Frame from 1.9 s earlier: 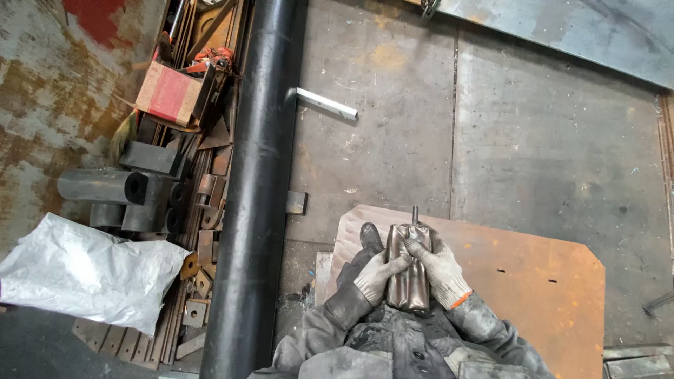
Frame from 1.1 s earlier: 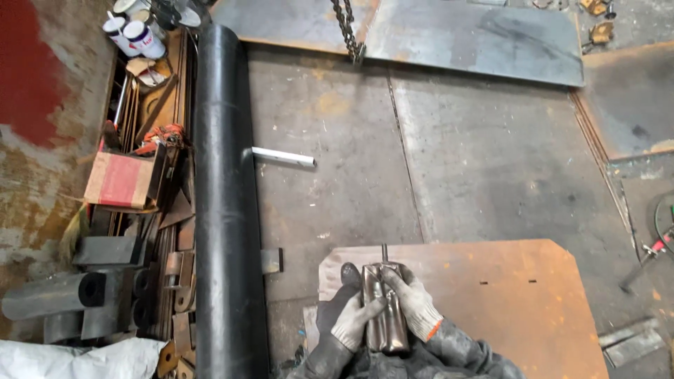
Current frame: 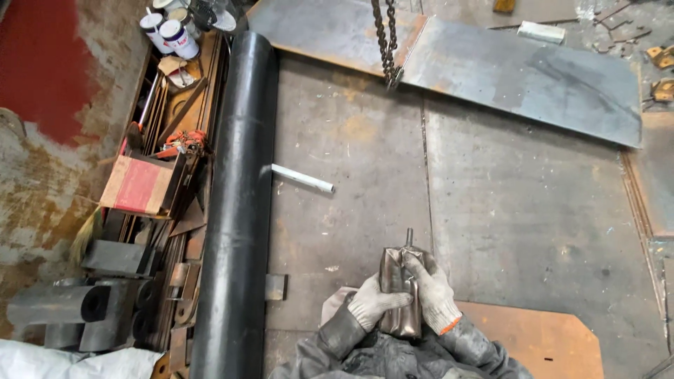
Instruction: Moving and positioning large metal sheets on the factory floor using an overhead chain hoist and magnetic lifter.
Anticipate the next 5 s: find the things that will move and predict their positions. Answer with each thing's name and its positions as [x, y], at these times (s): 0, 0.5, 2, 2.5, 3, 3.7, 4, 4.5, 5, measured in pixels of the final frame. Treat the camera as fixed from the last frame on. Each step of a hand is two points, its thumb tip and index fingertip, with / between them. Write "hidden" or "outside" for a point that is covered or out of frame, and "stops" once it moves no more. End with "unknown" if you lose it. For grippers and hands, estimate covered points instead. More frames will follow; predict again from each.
plastic-wrapped hoist remote control: [403, 292] [386, 280] hidden hidden [348, 187] stops
left hand: [407, 297]/[407, 274] [390, 284]/[388, 266] unknown
right hand: [409, 259]/[405, 252] [390, 249]/[388, 243] unknown

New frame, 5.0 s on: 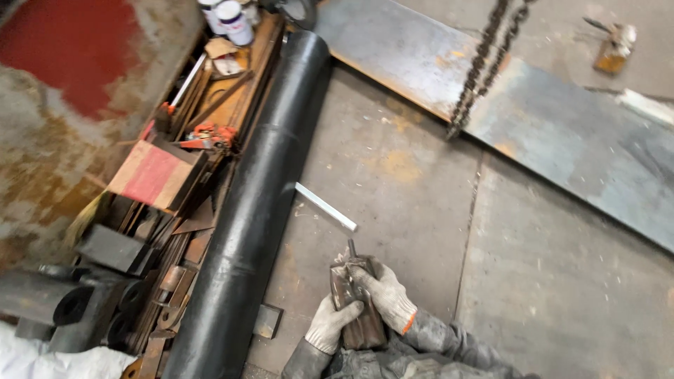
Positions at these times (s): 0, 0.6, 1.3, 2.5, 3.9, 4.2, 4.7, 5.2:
plastic-wrapped hoist remote control: [358, 302] [357, 304] [357, 304] [363, 293] [358, 199] [362, 192] stops
left hand: [359, 306]/[362, 295] [359, 306]/[361, 296] [358, 306]/[360, 293] [363, 295]/[366, 283] [361, 204]/[363, 196] [364, 196]/[366, 187] stops
right hand: [356, 270]/[352, 262] [356, 271]/[351, 263] [354, 273]/[351, 264] [361, 263]/[359, 255] [354, 178]/[359, 165] [356, 170]/[360, 160] [361, 163]/[361, 163] [363, 164]/[362, 163]

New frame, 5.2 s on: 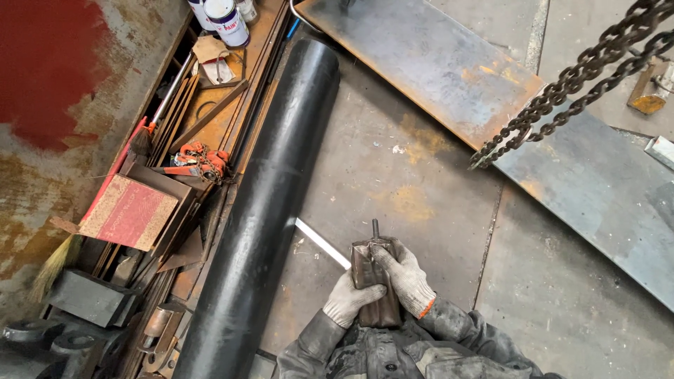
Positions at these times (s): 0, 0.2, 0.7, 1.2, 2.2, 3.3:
left hand: [382, 291]/[381, 273] [381, 291]/[380, 273] [379, 293]/[379, 275] [379, 295]/[379, 277] [379, 295]/[380, 278] [382, 255]/[386, 250]
right hand: [377, 252]/[374, 242] [377, 250]/[375, 242] [375, 253]/[372, 246] [375, 253]/[372, 246] [376, 255]/[374, 247] [498, 208]/[505, 198]

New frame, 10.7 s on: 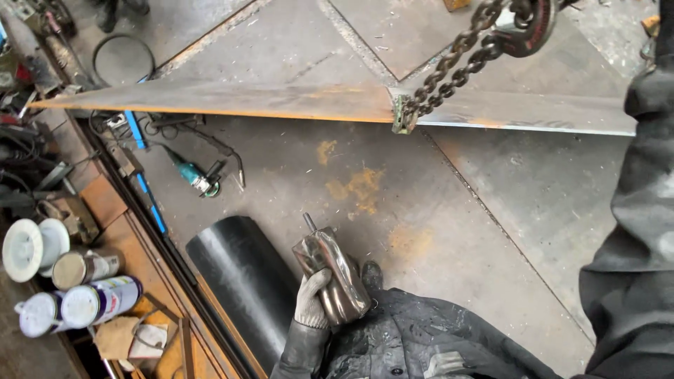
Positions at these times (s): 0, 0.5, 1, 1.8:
plastic-wrapped hoist remote control: [333, 277] [340, 274] [350, 270] [382, 165]
left hand: [324, 274]/[329, 256] [334, 272]/[336, 252] [345, 265]/[349, 247] [381, 149]/[378, 126]

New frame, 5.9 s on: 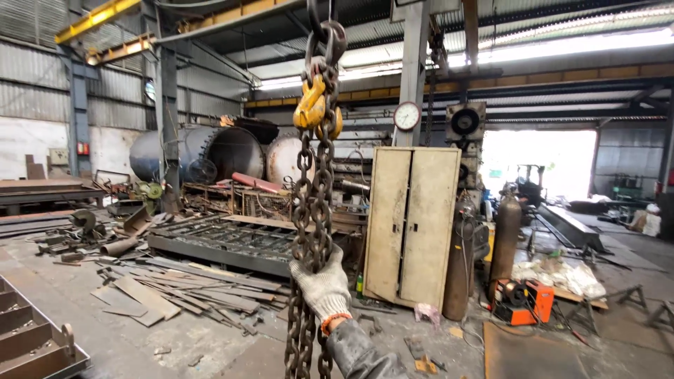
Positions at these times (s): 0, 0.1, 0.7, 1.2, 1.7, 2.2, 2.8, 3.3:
hoist chain with hooks and clamp: [314, 216] [314, 215] [307, 232] [365, 378] outside outside outside outside
right hand: [292, 265]/[327, 248] [292, 267]/[329, 249] [287, 278]/[339, 260] outside/[337, 359] outside outside outside outside

